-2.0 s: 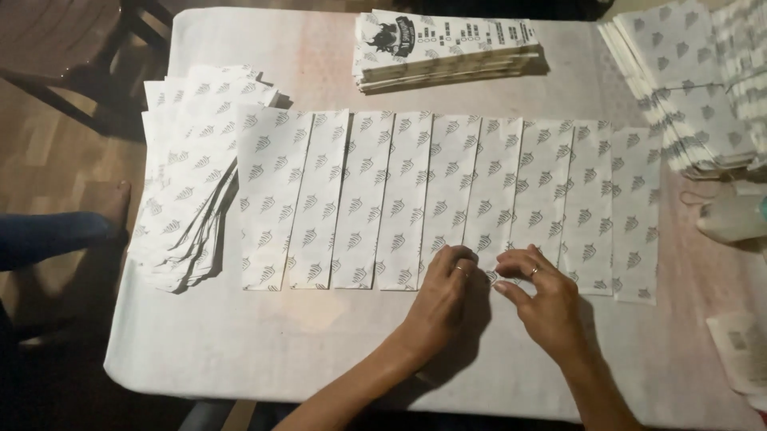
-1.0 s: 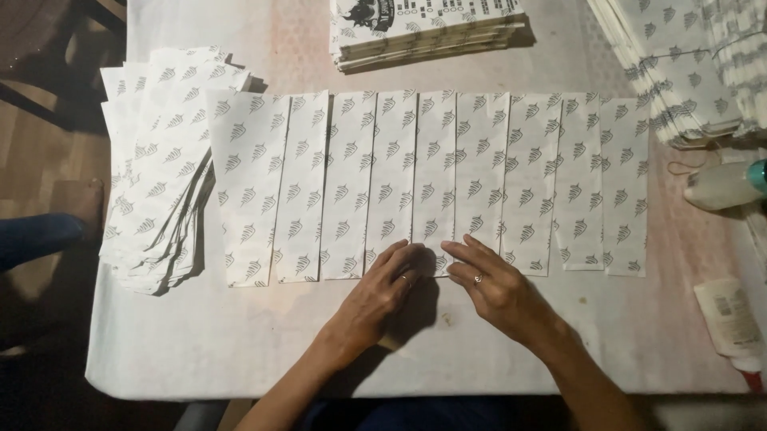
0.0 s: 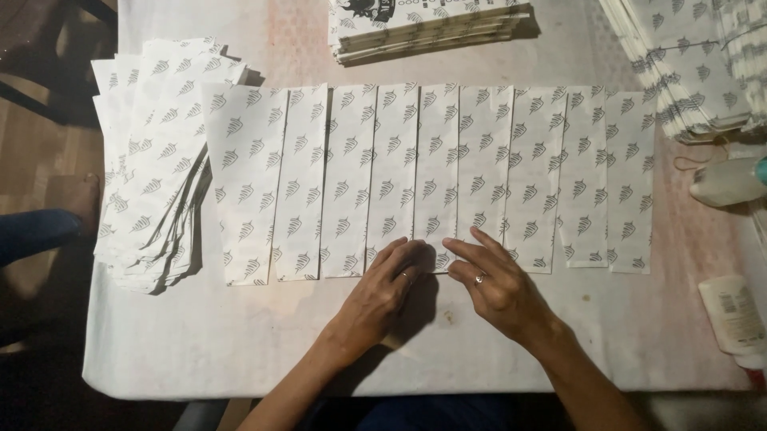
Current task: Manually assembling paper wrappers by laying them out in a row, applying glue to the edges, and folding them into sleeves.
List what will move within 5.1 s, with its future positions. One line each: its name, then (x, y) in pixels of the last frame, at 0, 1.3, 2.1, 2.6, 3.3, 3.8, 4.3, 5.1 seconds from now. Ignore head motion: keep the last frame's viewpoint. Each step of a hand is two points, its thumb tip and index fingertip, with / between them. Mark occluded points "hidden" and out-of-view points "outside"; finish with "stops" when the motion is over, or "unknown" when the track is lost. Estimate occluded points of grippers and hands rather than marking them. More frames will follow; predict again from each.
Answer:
left hand: (420, 274)/(421, 267) (428, 259)/(424, 247) (365, 273)/(376, 265) (362, 273)/(371, 267) (359, 274)/(368, 269) (360, 275)/(369, 269) (365, 276)/(366, 271) (347, 289)/(352, 263)
right hand: (451, 272)/(452, 269) (448, 261)/(448, 250) (395, 277)/(397, 267) (396, 275)/(398, 271) (394, 274)/(396, 272) (396, 272)/(398, 271) (401, 265)/(406, 270) (404, 268)/(403, 259)

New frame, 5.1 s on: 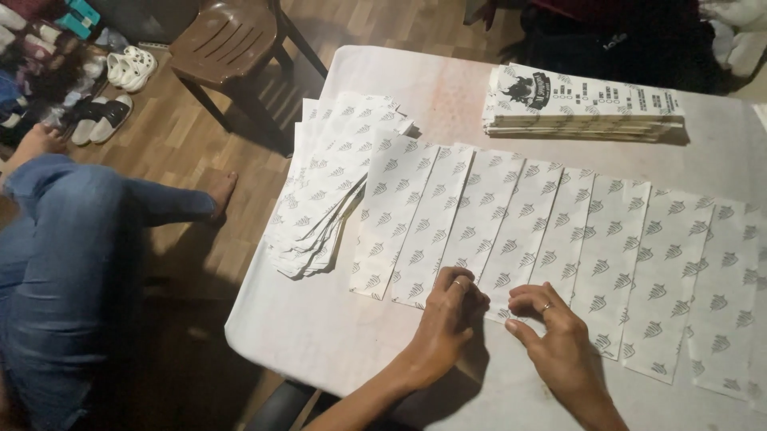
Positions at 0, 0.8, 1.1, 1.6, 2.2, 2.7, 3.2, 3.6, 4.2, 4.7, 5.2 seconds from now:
left hand: (460, 326)/(473, 303) (470, 314)/(474, 300) (475, 319)/(474, 304) (438, 305)/(443, 299) (436, 303)/(440, 300) (437, 303)/(440, 299) (441, 301)/(440, 303) (444, 301)/(438, 300) (439, 297)/(437, 291) (439, 297)/(438, 286) (395, 305)/(398, 295)
right hand: (512, 324)/(513, 316) (517, 324)/(512, 314) (523, 324)/(505, 300) (461, 317)/(464, 306) (456, 318)/(465, 308) (458, 318)/(464, 312) (467, 311)/(470, 308) (465, 308)/(471, 310) (468, 306)/(470, 298) (466, 306)/(468, 296) (408, 314)/(413, 301)

